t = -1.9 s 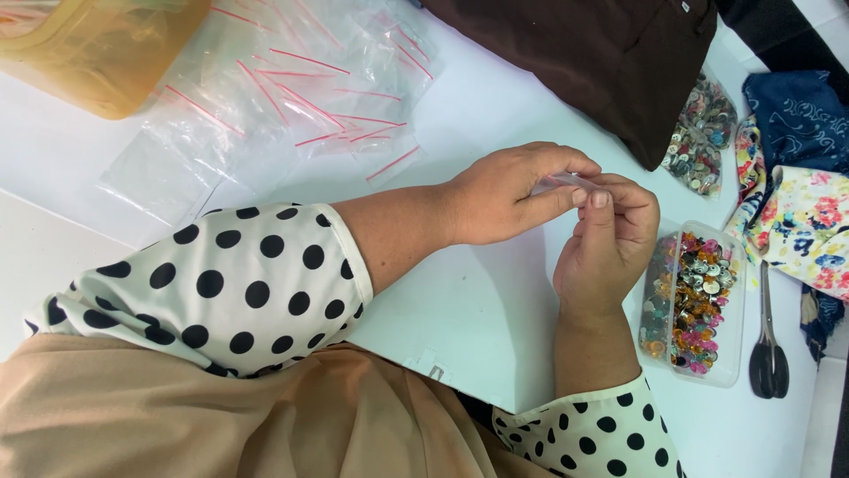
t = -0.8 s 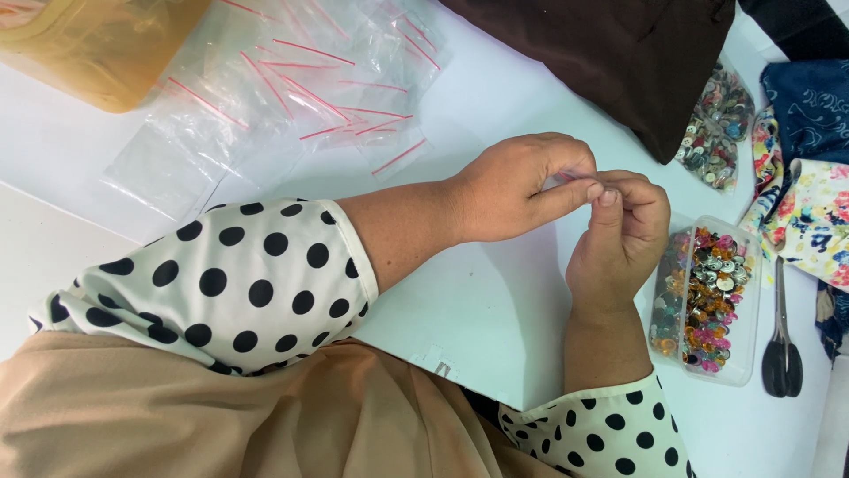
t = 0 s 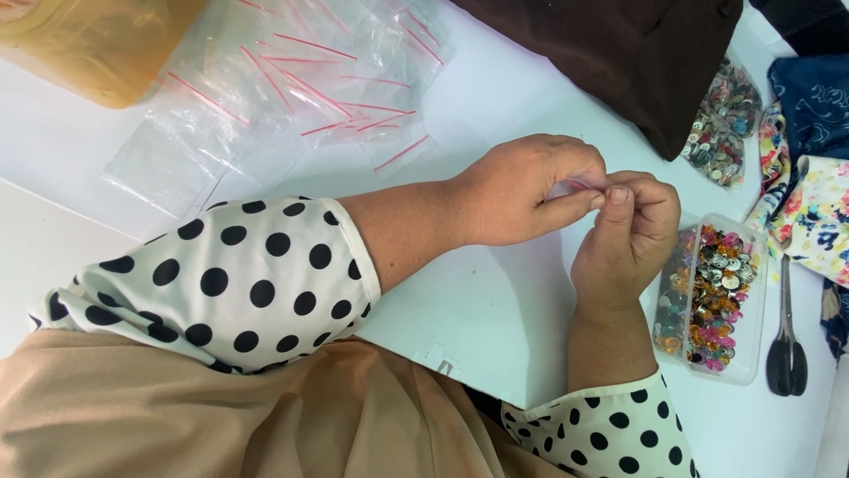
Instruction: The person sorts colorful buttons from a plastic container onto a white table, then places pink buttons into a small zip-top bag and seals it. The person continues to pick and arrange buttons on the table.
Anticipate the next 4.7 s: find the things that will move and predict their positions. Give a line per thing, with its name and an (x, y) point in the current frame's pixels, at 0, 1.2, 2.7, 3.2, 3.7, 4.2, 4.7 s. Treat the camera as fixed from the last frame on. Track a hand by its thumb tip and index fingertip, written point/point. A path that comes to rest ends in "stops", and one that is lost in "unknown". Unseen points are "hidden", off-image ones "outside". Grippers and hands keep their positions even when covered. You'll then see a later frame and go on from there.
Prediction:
small zip-top bag with pink buttons: (578, 186) (587, 164) (591, 181) (591, 179) (610, 147) (588, 145) (568, 186)
left hand: (593, 194)/(599, 194) (591, 163)/(598, 161) (579, 156)/(583, 159) (575, 168)/(581, 158) (567, 165)/(575, 154) (547, 179)/(563, 158) (532, 203)/(527, 199)
right hand: (625, 185)/(612, 199) (593, 199)/(605, 177) (633, 188)/(620, 166) (634, 178)/(612, 170) (582, 184)/(614, 148) (570, 184)/(592, 150) (545, 216)/(559, 211)

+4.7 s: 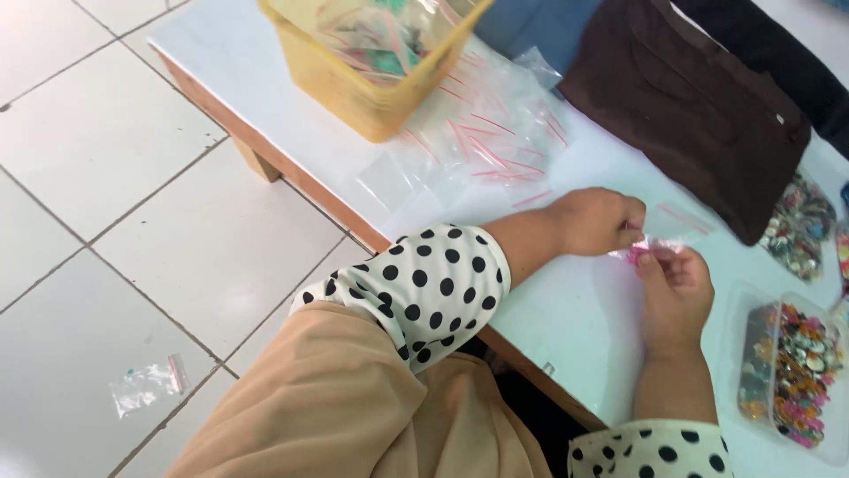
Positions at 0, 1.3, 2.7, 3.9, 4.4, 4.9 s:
small zip-top bag with pink buttons: (662, 236) (392, 31) hidden hidden hidden hidden
round silver button: hidden hidden hidden (687, 309) (628, 304) (624, 298)
round silver button: hidden hidden hidden (707, 330) (644, 308) (639, 305)
left hand: (636, 238)/(629, 237) (460, 279)/(468, 265) (776, 353)/(835, 339) (687, 304)/(697, 297) (622, 309)/(633, 290) (664, 294)/(676, 285)
right hand: (643, 253)/(656, 251) (497, 247)/(488, 240) outside (739, 330)/(737, 323) (655, 312)/(662, 303) outside

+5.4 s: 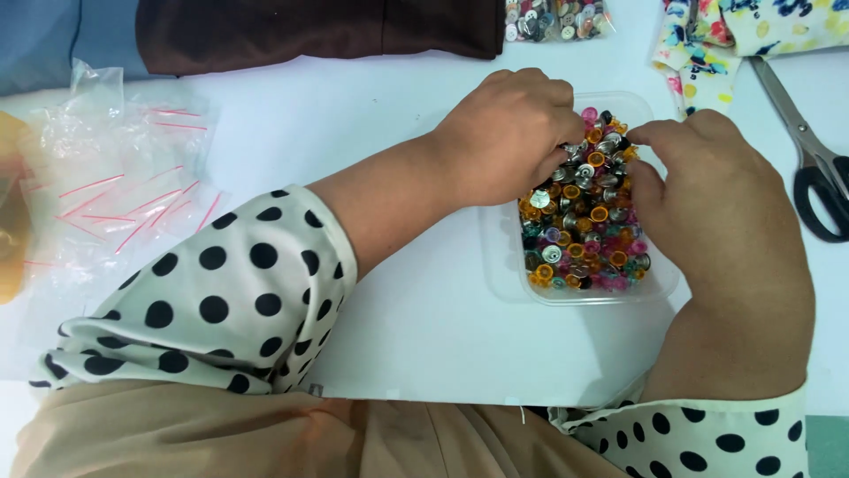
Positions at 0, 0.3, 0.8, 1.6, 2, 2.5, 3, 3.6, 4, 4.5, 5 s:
round silver button: hidden hidden hidden (632, 102) (638, 98) (332, 211) (381, 207) (387, 202) stops
left hand: (556, 146)/(558, 151) (566, 136)/(560, 143) (518, 135)/(522, 141) (570, 148)/(568, 139) (503, 149)/(498, 169) (349, 183)/(349, 192) (354, 202)/(350, 203) (358, 213)/(361, 215) (364, 215)/(373, 205) (366, 220)/(375, 204) (362, 208)/(367, 205)
right hand: (645, 163)/(644, 131) (585, 163)/(598, 160) (595, 143)/(598, 144) (651, 115)/(650, 111) (652, 109)/(658, 97) (325, 208)/(327, 202) (369, 198)/(376, 204) (380, 195)/(375, 196) (486, 113)/(481, 105) (634, 114)/(613, 104) (618, 132)/(604, 117)

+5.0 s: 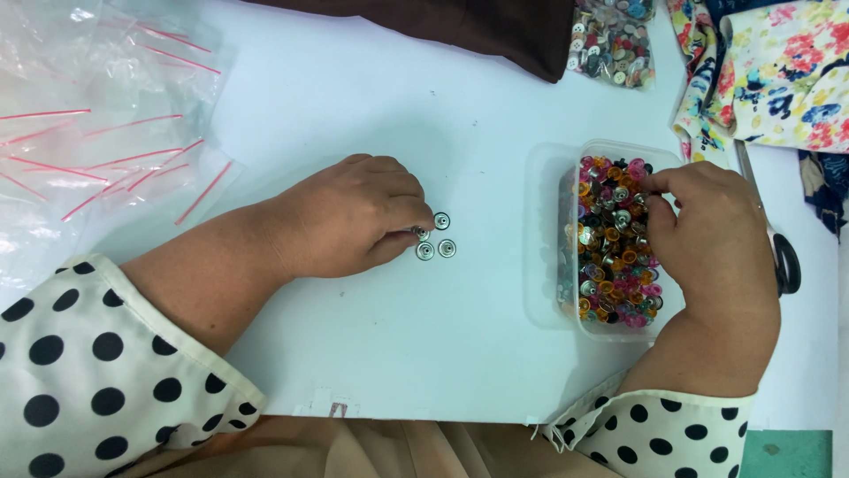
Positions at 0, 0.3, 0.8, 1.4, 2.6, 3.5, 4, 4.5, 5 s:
round silver button: hidden hidden hidden hidden (510, 228) (442, 262) (412, 276) stops
left hand: (416, 231)/(424, 228) (512, 229)/(517, 235) (605, 188)/(614, 194) (616, 195)/(615, 191) (502, 226)/(501, 224) (400, 265)/(401, 263) (394, 273)/(398, 252) (397, 264)/(407, 239) (518, 255)/(529, 247)
right hand: (662, 200)/(648, 181) (660, 204)/(644, 188) (665, 220)/(638, 216) (668, 210)/(657, 216) (658, 211)/(662, 210) (453, 262)/(443, 260) (466, 263)/(447, 249) (482, 289)/(453, 274) (698, 223)/(682, 209)

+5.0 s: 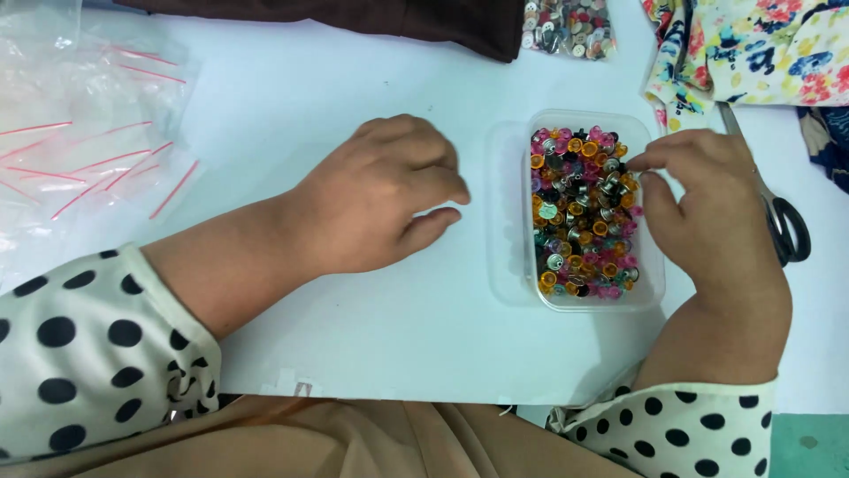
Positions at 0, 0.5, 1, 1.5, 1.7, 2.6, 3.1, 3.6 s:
round silver button: hidden hidden hidden hidden (415, 194) (358, 224) (328, 239) hidden
round silver button: hidden hidden hidden (631, 165) (619, 163) (439, 207) (342, 231) hidden
left hand: (453, 211)/(460, 200) (575, 184)/(585, 198) (581, 205)/(573, 191) (535, 166)/(541, 182) (399, 175)/(387, 192) (323, 209)/(314, 235) (308, 191)/(298, 221) (562, 185)/(546, 196)
right hand: (655, 174)/(637, 162) (611, 202)/(610, 193) (630, 193)/(619, 192) (642, 162)/(642, 162) (629, 169)/(631, 155) (347, 213)/(361, 221) (492, 200)/(489, 186) (623, 172)/(630, 157)

